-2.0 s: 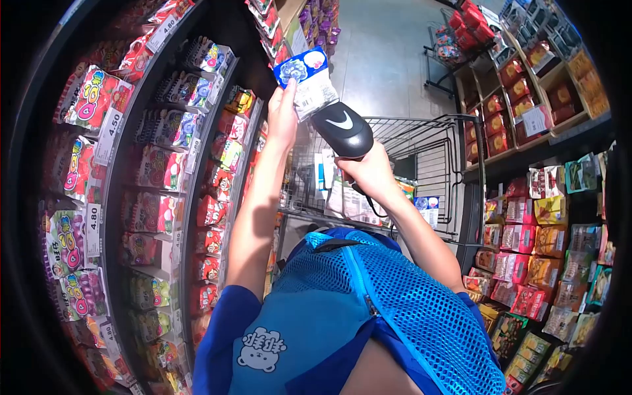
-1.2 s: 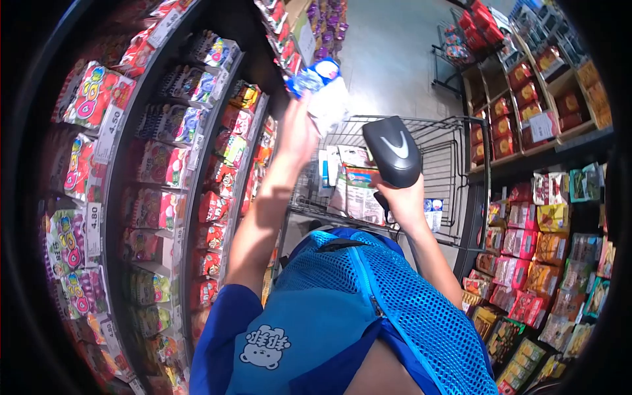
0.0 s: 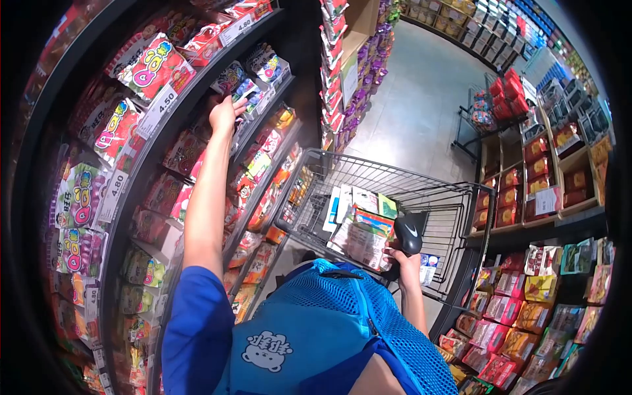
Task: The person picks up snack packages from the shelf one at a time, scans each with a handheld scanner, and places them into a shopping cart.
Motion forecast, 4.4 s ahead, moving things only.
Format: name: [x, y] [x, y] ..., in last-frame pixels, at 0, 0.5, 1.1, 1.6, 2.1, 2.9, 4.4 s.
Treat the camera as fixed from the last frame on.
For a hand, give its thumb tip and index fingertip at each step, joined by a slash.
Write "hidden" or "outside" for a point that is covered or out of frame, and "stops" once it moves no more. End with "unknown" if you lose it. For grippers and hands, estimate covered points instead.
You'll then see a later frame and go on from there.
black handheld barcode scanner: [409, 233] [399, 256] [412, 301] [444, 276] [402, 236] [354, 215] [354, 226]
blue and white candy packet: [237, 89] [250, 94] stops
blue and white candy packet: [428, 268] [428, 268] [430, 269] [430, 252] [356, 219] [332, 179] [281, 209]
left hand: [228, 92]/[233, 96] [257, 106]/[247, 105] [419, 263]/[420, 254] [418, 238]/[420, 240] [346, 210]/[358, 207] [323, 164]/[336, 164] [274, 212]/[274, 206]
right hand: [393, 252]/[394, 239] [391, 272]/[398, 260] [404, 315]/[411, 305] [429, 282]/[436, 276] [390, 252]/[397, 243] [348, 235]/[349, 233] [346, 245]/[344, 229]

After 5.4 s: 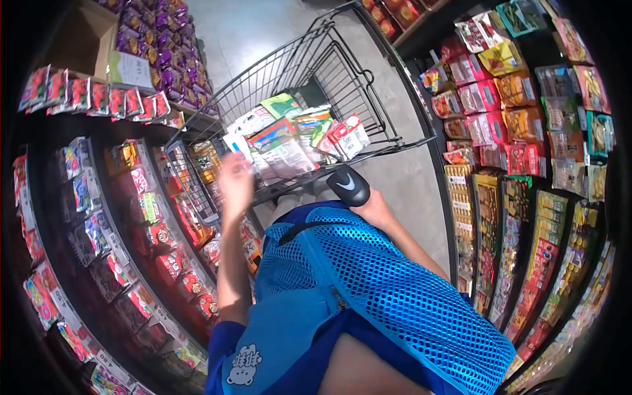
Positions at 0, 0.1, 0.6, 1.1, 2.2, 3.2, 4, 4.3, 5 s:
black handheld barcode scanner: [349, 187] [360, 186] [381, 182] [383, 174] [259, 142] [211, 179] [227, 163] [214, 212] [238, 180]
red and white candy packet: [349, 137] [349, 137] [350, 134] [349, 133] [251, 186] [177, 165] [209, 176] [217, 232] [112, 273]
left hand: [249, 164]/[244, 160] [312, 162]/[308, 154] [339, 138]/[334, 128] [345, 133]/[339, 135] [239, 186]/[244, 167] [158, 170]/[167, 152] [191, 190]/[194, 168] [213, 235]/[209, 228] [108, 282]/[114, 274]
right hand: [350, 207]/[350, 189] [361, 205]/[362, 189] [379, 200]/[381, 187] [380, 192]/[383, 179] [257, 171]/[252, 156] [229, 203]/[228, 201] [235, 192]/[226, 178] [233, 232]/[210, 212] [248, 205]/[235, 191]

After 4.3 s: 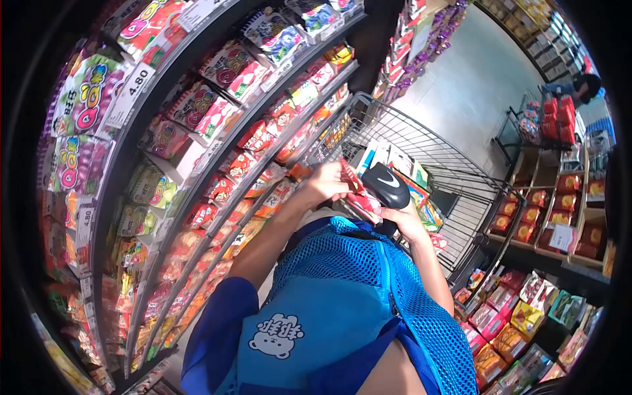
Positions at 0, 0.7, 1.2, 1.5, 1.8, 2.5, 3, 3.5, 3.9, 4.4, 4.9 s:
black handheld barcode scanner: [386, 187] [413, 195] [414, 223] [429, 268] [431, 298] [444, 252] [396, 228] [446, 252] [401, 226] [416, 233] [441, 222]
red and white candy packet: [359, 192] [242, 72] stops
red and white candy packet: [437, 243] [437, 243] [437, 243] [437, 243] [439, 249] [433, 230] [349, 178] [362, 152] [387, 166] [395, 174] [421, 203]
left hand: [352, 187]/[355, 181] [230, 68]/[238, 74] [260, 76]/[246, 62] [410, 186]/[409, 180] [432, 248]/[431, 247] [424, 224]/[428, 220] [341, 177]/[354, 171] [350, 142]/[368, 141] [377, 153]/[392, 155] [386, 162]/[402, 162] [406, 215]/[411, 191]
right hand: [378, 211]/[380, 181] [398, 212]/[398, 194] [402, 241]/[408, 226] [417, 276]/[427, 267] [419, 300]/[425, 295] [429, 255]/[433, 251] [377, 236]/[383, 234] [431, 258]/[434, 258] [390, 241]/[390, 243] [401, 254]/[404, 246] [423, 235]/[427, 214]

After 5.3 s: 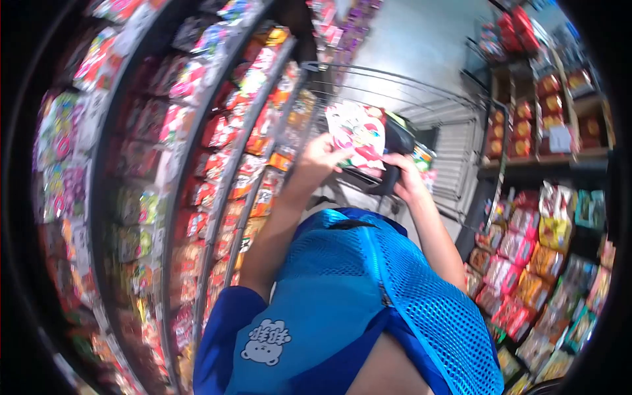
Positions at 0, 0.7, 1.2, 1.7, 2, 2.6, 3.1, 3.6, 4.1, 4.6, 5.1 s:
black handheld barcode scanner: [397, 141] [411, 164] [445, 202] [432, 214] [428, 227] [399, 267] [392, 285] [399, 291] [398, 285] [355, 267] [343, 269]
red and white candy packet: [357, 134] [161, 120] stops
pink and white candy packet: [427, 180] [427, 180] [427, 180] [427, 180] [427, 180] [427, 180] [427, 180] [388, 247] [362, 266] [289, 243] [259, 222]
black wire shopping cart: [397, 136] [397, 136] [397, 136] [391, 147] [390, 155] [378, 182] [376, 195] stops
left hand: [353, 151]/[353, 139] [160, 125]/[156, 143] [331, 156]/[323, 137] [355, 180]/[342, 176] [349, 197]/[336, 194] [325, 237]/[316, 230] [327, 249]/[317, 241] [384, 257]/[381, 249] [356, 282]/[362, 268] [269, 259]/[279, 245] [236, 243]/[246, 226]
right hand: [387, 157]/[379, 147] [399, 177]/[395, 164] [432, 214]/[438, 207] [430, 229]/[435, 214] [423, 242]/[429, 231] [388, 279]/[402, 266] [380, 295]/[389, 288] [388, 301]/[394, 296] [380, 297]/[388, 287] [344, 279]/[347, 274] [339, 282]/[341, 283]

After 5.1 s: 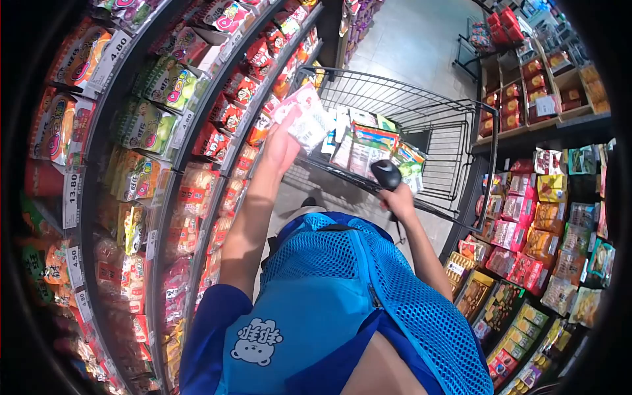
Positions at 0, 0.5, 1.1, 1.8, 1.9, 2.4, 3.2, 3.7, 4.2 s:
black handheld barcode scanner: [386, 176] [356, 159] [382, 149] [389, 168] [394, 174] [410, 199] [430, 270] [449, 204] [397, 167]
pink and white candy packet: [304, 118] [315, 111] [352, 147] [183, 48] [187, 38] [195, 48] stops
green and white candy packet: [411, 175] [411, 175] [411, 175] [411, 175] [411, 175] [411, 175] [411, 179] [420, 179] [343, 152]
left hand: [294, 111]/[302, 101] [307, 104]/[318, 98] [332, 138]/[349, 125] [180, 53]/[181, 53] [185, 43]/[188, 50] [218, 58]/[201, 51] [402, 177]/[398, 172] [414, 166]/[415, 161] [335, 146]/[343, 138]
right hand: [383, 192]/[384, 196] [354, 186]/[354, 183] [370, 176]/[372, 154] [378, 186]/[376, 170] [380, 191]/[380, 175] [398, 214]/[398, 203] [417, 276]/[420, 276] [436, 210]/[438, 202] [389, 185]/[394, 176]

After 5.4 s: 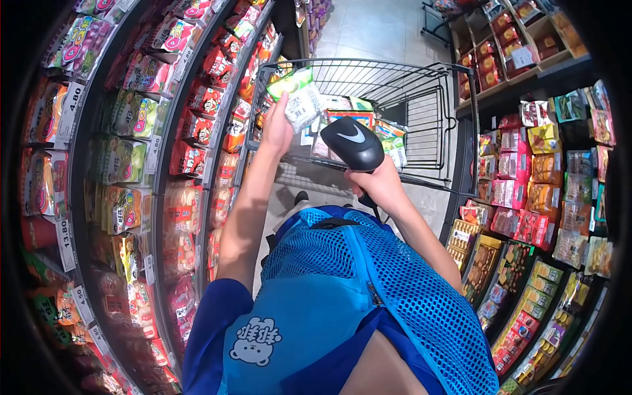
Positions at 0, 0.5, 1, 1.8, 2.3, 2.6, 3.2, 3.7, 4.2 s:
black handheld barcode scanner: [353, 144] [342, 141] [316, 152] [385, 193] [433, 254] [433, 240] [386, 151] [378, 168] [305, 158]
green and white candy packet: [297, 98] [320, 156] [186, 141] [143, 112] [143, 112] [143, 112] [143, 112] [143, 112] hidden
green and white candy packet: [394, 150] [394, 150] [394, 150] [394, 150] [397, 154] [404, 155] [344, 157] [264, 133] [263, 121]
left hand: [284, 93]/[299, 87] [313, 154]/[310, 134] [178, 154]/[178, 155] [279, 119]/[273, 109] [387, 147]/[383, 142] [400, 150]/[396, 147] [335, 150]/[344, 141] [245, 128]/[262, 117] [248, 114]/[262, 106]
right hand: [349, 175]/[348, 167] [337, 171]/[331, 158] [316, 181]/[305, 158] [376, 213]/[380, 200] [419, 265]/[424, 255] [419, 253]/[423, 245] [367, 171]/[369, 161] [373, 187]/[373, 186] [309, 186]/[312, 187]

